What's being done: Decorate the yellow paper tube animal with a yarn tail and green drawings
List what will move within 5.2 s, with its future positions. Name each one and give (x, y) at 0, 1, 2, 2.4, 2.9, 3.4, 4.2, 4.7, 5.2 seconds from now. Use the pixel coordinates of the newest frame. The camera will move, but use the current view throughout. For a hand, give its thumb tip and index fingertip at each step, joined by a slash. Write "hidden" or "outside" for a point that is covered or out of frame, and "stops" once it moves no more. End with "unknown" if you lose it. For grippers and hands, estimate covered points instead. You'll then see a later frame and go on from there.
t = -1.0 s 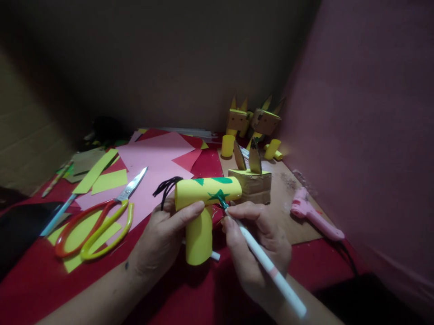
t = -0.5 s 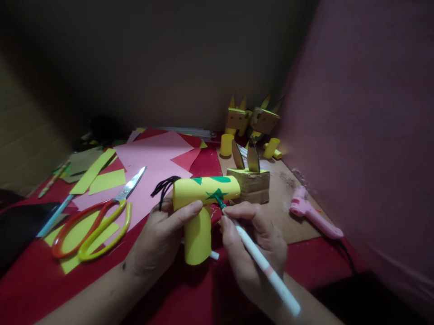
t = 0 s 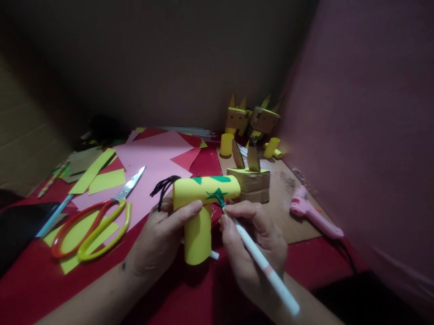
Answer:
white marker with green tip: (257, 255) (256, 255) (247, 255) (249, 255) (254, 256) (252, 256) (254, 256) (279, 260) (260, 256)
left hand: (206, 197)/(208, 189) (206, 201)/(203, 181) (205, 199)/(206, 184) (206, 199)/(209, 188) (207, 197)/(207, 186) (207, 199)/(209, 188) (206, 199)/(207, 187) stops
right hand: (226, 220)/(225, 218) (224, 220)/(222, 218) (216, 221)/(217, 217) (217, 221)/(216, 219) (222, 223)/(221, 219) (220, 221)/(219, 219) (222, 222)/(220, 220) (242, 217)/(243, 218) (228, 226)/(226, 223)

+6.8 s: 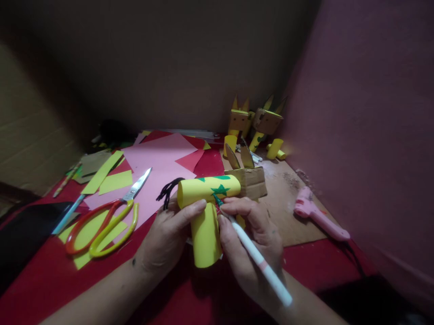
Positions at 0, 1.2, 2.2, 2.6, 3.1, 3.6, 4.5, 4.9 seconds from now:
white marker with green tip: (252, 250) (249, 252) (255, 250) (252, 253) (252, 254) (262, 258) (259, 253) (257, 251)
right hand: (225, 219)/(222, 215) (222, 222)/(218, 218) (227, 220)/(225, 215) (223, 221)/(220, 217) (225, 223)/(222, 220) (229, 226)/(227, 222) (230, 222)/(228, 220) (229, 218)/(227, 215)

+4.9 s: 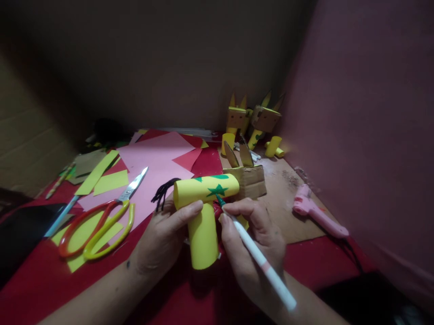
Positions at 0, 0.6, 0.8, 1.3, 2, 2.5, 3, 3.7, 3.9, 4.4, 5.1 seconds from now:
white marker with green tip: (255, 252) (249, 254) (248, 254) (258, 262) (259, 254) (255, 252) (251, 255) (248, 256) (250, 256) (251, 256) (260, 258)
left hand: (208, 196)/(204, 177) (206, 196)/(206, 179) (208, 199)/(205, 176) (207, 199)/(201, 179) (208, 200)/(203, 186) (209, 199)/(203, 182) (207, 198)/(201, 177) (207, 199)/(206, 178) (208, 199)/(204, 178) (207, 199)/(203, 178) (209, 200)/(205, 183)
right hand: (226, 217)/(224, 215) (223, 220)/(219, 217) (220, 223)/(217, 219) (227, 224)/(224, 222) (231, 221)/(228, 220) (228, 218)/(225, 216) (225, 220)/(221, 218) (221, 222)/(215, 220) (222, 224)/(217, 223) (223, 224)/(219, 220) (229, 226)/(226, 221)

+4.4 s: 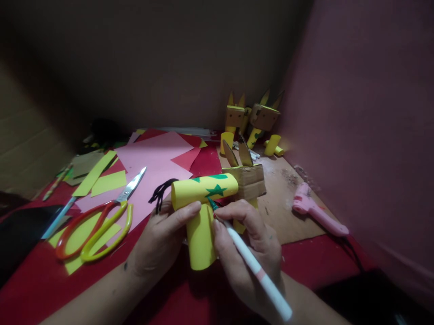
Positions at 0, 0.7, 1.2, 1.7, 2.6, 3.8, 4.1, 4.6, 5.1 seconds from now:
yellow paper tube animal with cardboard head and black yarn tail: (215, 187) (214, 187) (214, 187) (214, 188) (208, 182) (222, 180) stops
white marker with green tip: (249, 257) (258, 259) (261, 257) (261, 256) (295, 187) (281, 184) (403, 266) (256, 240) (254, 239)
left hand: (204, 199)/(202, 178) (207, 200)/(203, 183) (205, 199)/(201, 182) (205, 199)/(201, 183) (193, 192)/(189, 187) (208, 187)/(200, 171) (210, 186)/(204, 175) (206, 189)/(198, 175) (206, 189)/(197, 174)
right hand: (221, 224)/(216, 221) (227, 226)/(224, 221) (231, 223)/(228, 222) (229, 220)/(228, 218) (275, 174)/(279, 167) (257, 191)/(257, 155) (378, 218)/(339, 196) (231, 217)/(231, 213) (230, 217)/(231, 212)

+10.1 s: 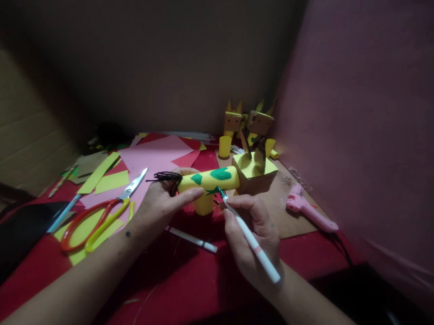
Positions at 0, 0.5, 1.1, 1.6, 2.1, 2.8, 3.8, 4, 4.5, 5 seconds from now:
white marker with green tip: (248, 234) (245, 233) (246, 239) (249, 235) (251, 236) (253, 239) (259, 242) (261, 241) (264, 239) (304, 181)
right hand: (228, 214)/(226, 206) (226, 216)/(225, 207) (226, 219)/(223, 212) (228, 214)/(226, 206) (230, 215)/(228, 210) (231, 218)/(229, 211) (235, 218)/(235, 212) (239, 219)/(236, 214) (239, 217)/(237, 213) (266, 177)/(295, 155)

